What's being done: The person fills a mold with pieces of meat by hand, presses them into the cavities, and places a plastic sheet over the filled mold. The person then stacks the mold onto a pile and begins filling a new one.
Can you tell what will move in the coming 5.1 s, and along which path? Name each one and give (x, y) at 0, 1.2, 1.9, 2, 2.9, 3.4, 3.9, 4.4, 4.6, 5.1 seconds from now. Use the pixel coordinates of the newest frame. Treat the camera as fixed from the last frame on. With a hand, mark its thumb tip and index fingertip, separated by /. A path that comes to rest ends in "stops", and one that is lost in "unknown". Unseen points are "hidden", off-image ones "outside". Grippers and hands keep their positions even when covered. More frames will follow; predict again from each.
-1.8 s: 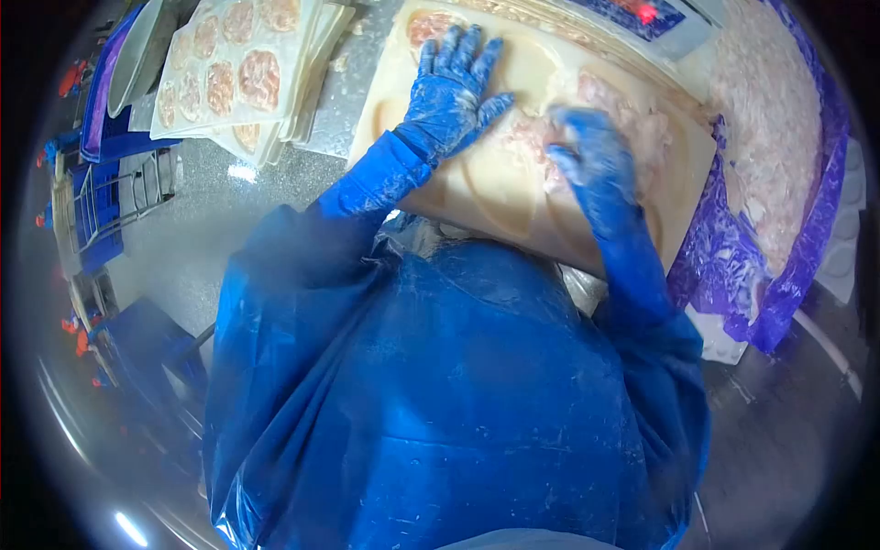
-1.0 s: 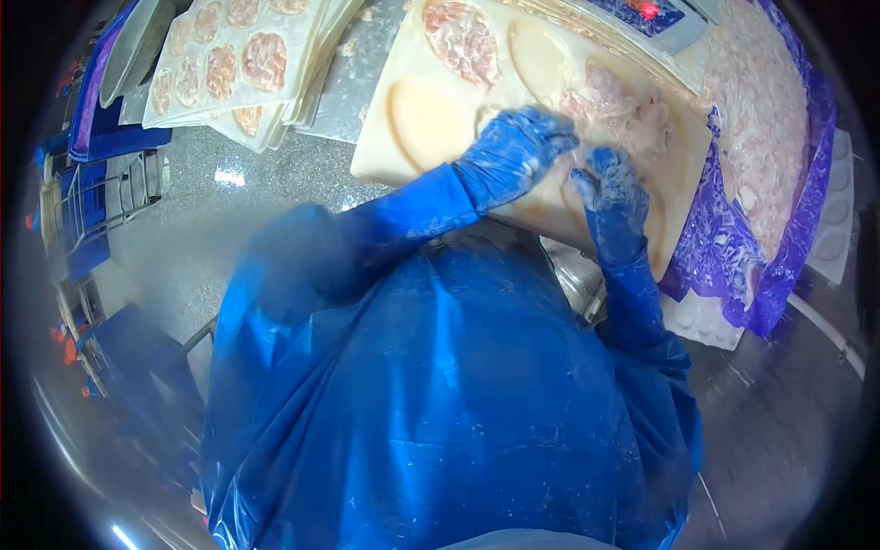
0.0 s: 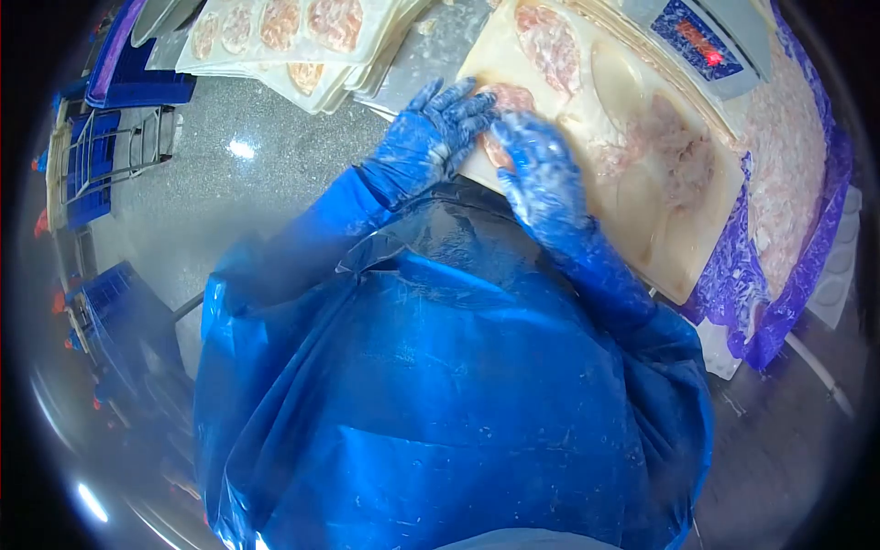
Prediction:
pink raw meat fillet: (503, 124) (480, 110) stops
pink raw meat fillet: hidden hidden (673, 141) (665, 134) (653, 107) (616, 100) (648, 108) (631, 93) (628, 81) (616, 69)
left hand: (476, 142)/(486, 100) (509, 29)/(524, 21) (652, 114)/(657, 95) (642, 105)/(646, 92) (646, 69)/(643, 57) (579, 70)/(608, 70) (631, 113)/(630, 91) (609, 86)/(619, 73) (599, 74)/(612, 65) (604, 110)/(615, 97)
right hand: (498, 183)/(496, 140) (614, 57)/(606, 43) (696, 154)/(698, 142) (664, 167)/(669, 161) (673, 146)/(677, 136) (644, 119)/(633, 100) (654, 114)/(653, 93) (633, 90)/(641, 69) (644, 79)/(652, 63) (626, 60)/(636, 55)

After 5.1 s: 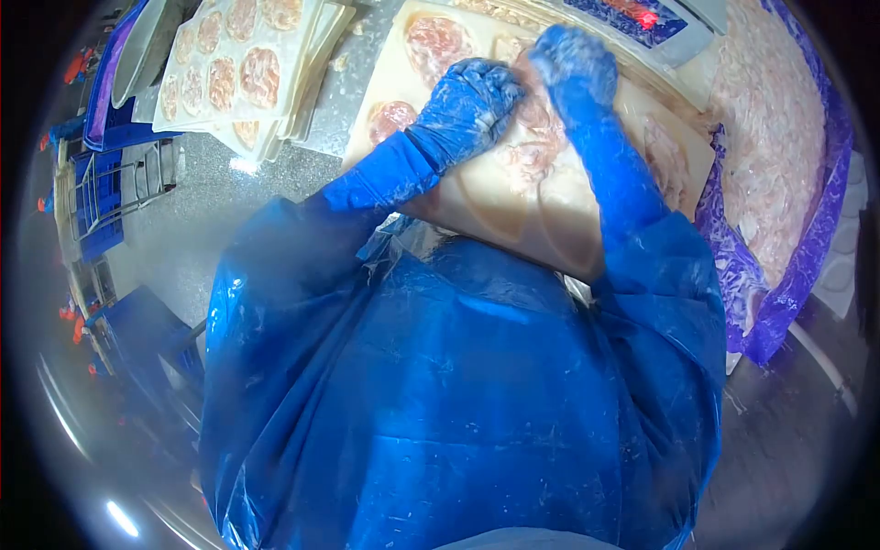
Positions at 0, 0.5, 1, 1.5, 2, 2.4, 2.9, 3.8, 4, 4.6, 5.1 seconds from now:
pink raw meat fillet: (520, 62) (523, 72) (526, 83) stops
pink raw meat fillet: hidden (601, 140) (602, 156) (631, 149) (609, 120) (622, 122) (606, 122) stops
pale ragged meat scrap: hidden hidden hidden hidden hidden hidden hidden (543, 172) (542, 176) (575, 226) (578, 211)
left hand: (509, 112)/(520, 94) (549, 71)/(542, 21) (586, 151)/(603, 122) (597, 134)/(621, 121) (583, 119)/(605, 109) (607, 130)/(621, 91) (651, 147)/(669, 116) (519, 178)/(521, 159) (523, 189)/(524, 173) (537, 229)/(553, 204) (547, 220)/(579, 200)
right hand: (533, 48)/(546, 39) (617, 158)/(620, 140) (613, 136)/(617, 120) (657, 131)/(643, 120) (607, 145)/(606, 127) (610, 196)/(615, 163) (678, 161)/(681, 154) (570, 167)/(572, 152) (559, 180)/(559, 169) (625, 188)/(629, 166) (571, 265)/(574, 234)

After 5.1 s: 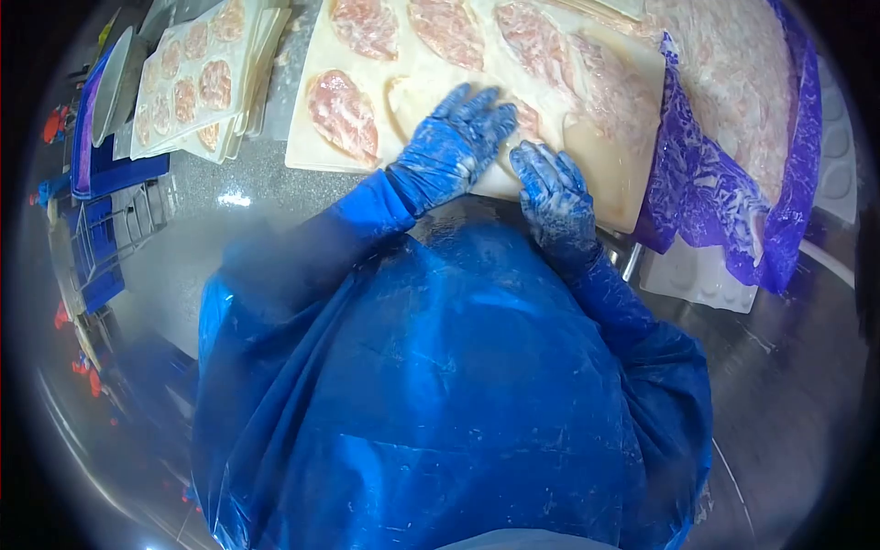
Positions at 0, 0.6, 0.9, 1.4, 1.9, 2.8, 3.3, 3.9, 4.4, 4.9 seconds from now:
pale ragged meat scrap: (520, 126) (523, 153) (530, 141) (519, 132) stops
pink raw meat fillet: hidden hidden hidden (618, 87) (600, 87) (422, 137) (421, 105) (399, 109) (416, 133) (434, 127)
left hand: (491, 146)/(520, 118) (514, 159)/(543, 127) (530, 178)/(544, 125) (458, 123)/(454, 79) (378, 131)/(380, 95) (400, 133)/(408, 112) (413, 110)/(423, 74) (375, 171)/(388, 140) (402, 107)/(424, 93) (424, 117)/(435, 70)
right hand: (530, 189)/(523, 153) (540, 198)/(528, 162) (622, 122)/(627, 96) (638, 69)/(639, 65) (615, 66)/(614, 51) (421, 147)/(438, 133) (437, 129)/(432, 91) (477, 92)/(461, 78) (438, 156)/(423, 142) (447, 205)/(430, 160)

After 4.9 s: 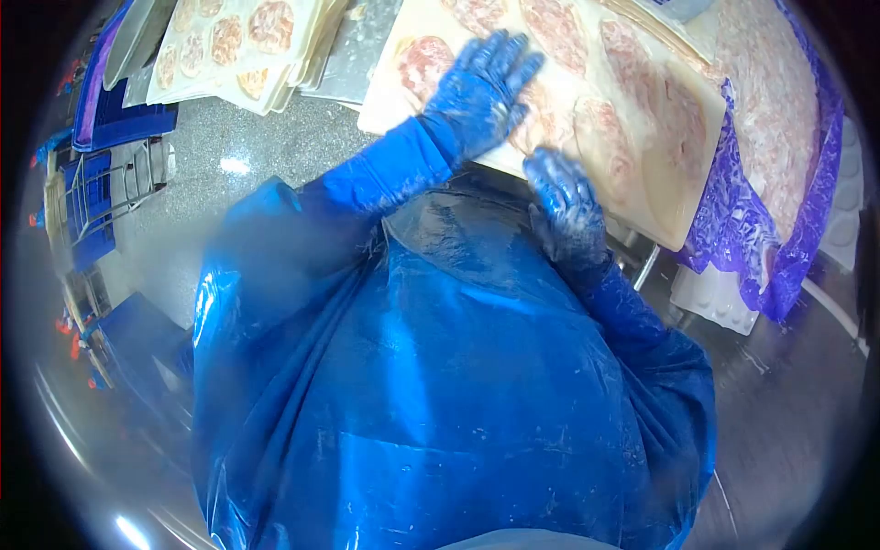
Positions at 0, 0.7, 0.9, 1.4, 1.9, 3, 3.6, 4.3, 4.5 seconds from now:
pink raw meat fillet: (533, 121) (512, 93) (524, 106) stops
pink raw meat fillet: hidden hidden hidden (683, 138) (706, 171) (661, 177) (661, 186) (667, 196) (661, 184)
left hand: (524, 108)/(548, 66) (482, 106)/(477, 49) (461, 80)/(452, 28) (482, 98)/(478, 45) (681, 152)/(699, 139) (643, 155)/(660, 152) (636, 194)/(658, 190) (645, 209)/(674, 180) (672, 177)/(688, 152)
right hand: (532, 201)/(530, 154) (500, 143)/(517, 85) (619, 160)/(631, 120) (685, 164)/(689, 148) (722, 192)/(724, 178) (672, 204)/(682, 193) (663, 195)/(668, 188) (659, 241)/(676, 210) (671, 215)/(682, 188)

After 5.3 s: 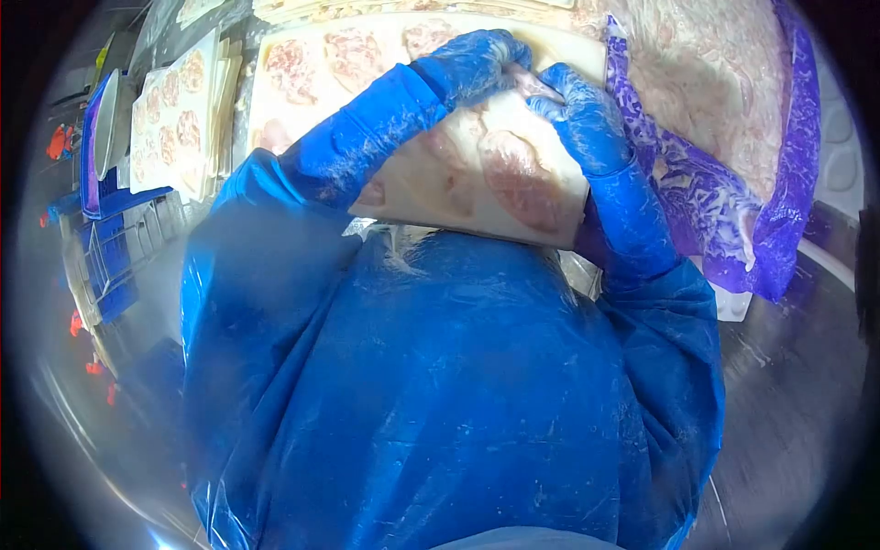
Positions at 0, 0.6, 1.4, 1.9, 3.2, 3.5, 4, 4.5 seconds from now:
pale ragged meat scrap: (447, 161) (447, 161) hidden hidden (418, 144) (291, 4) hidden hidden
pink raw meat fillet: (529, 82) (538, 62) (535, 68) hidden (537, 74) stops
dark pink raw meat fillet: hidden hidden hidden hidden (670, 81) (663, 87) (632, 38) (675, 67)
left hand: (515, 79)/(528, 62) (531, 54)/(531, 41) (513, 116)/(527, 77) unknown
right hand: (537, 96)/(549, 86) (544, 91)/(553, 75) (556, 128)/(554, 97) (616, 63)/(624, 45) (698, 71)/(691, 57) (691, 68)/(679, 50) (672, 15)/outside (700, 38)/(683, 21)

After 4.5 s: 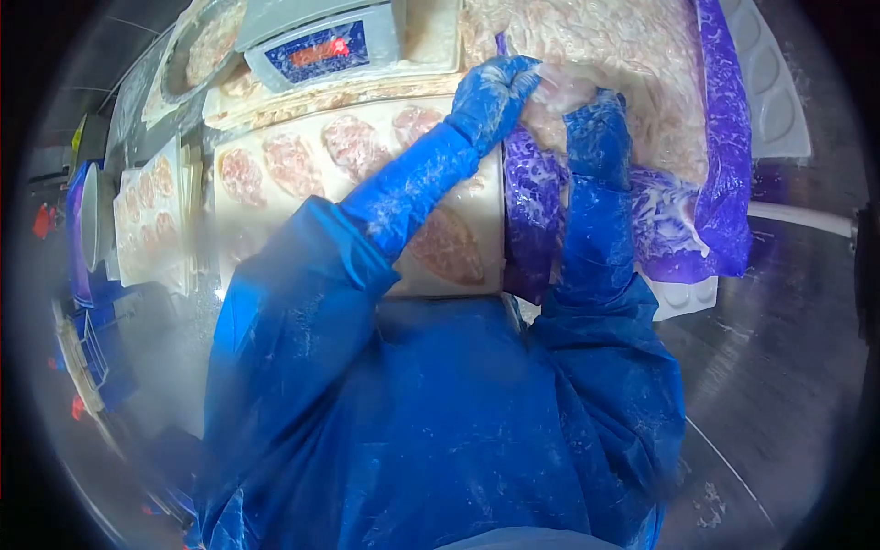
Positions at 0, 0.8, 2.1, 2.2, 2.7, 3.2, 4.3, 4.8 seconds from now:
pink raw meat fillet: (355, 146) (355, 146) (355, 146) (355, 146) (362, 144) (375, 148) stops
dark pink raw meat fillet: (561, 94) (545, 95) (376, 242) (372, 247) stops
left hand: (532, 74)/(535, 74) (578, 69)/(577, 58) (364, 271)/(356, 223) (362, 271)/(350, 221) (359, 166)/(359, 152) (376, 160)/(364, 132) (326, 237)/(281, 205) (284, 248)/(239, 229)
right hand: (573, 56)/(554, 46) (576, 78)/(565, 71) (390, 299)/(377, 277) (398, 304)/(386, 286) (382, 197)/(381, 186) (603, 130)/(609, 106) (473, 108)/(467, 86) (481, 94)/(484, 85)

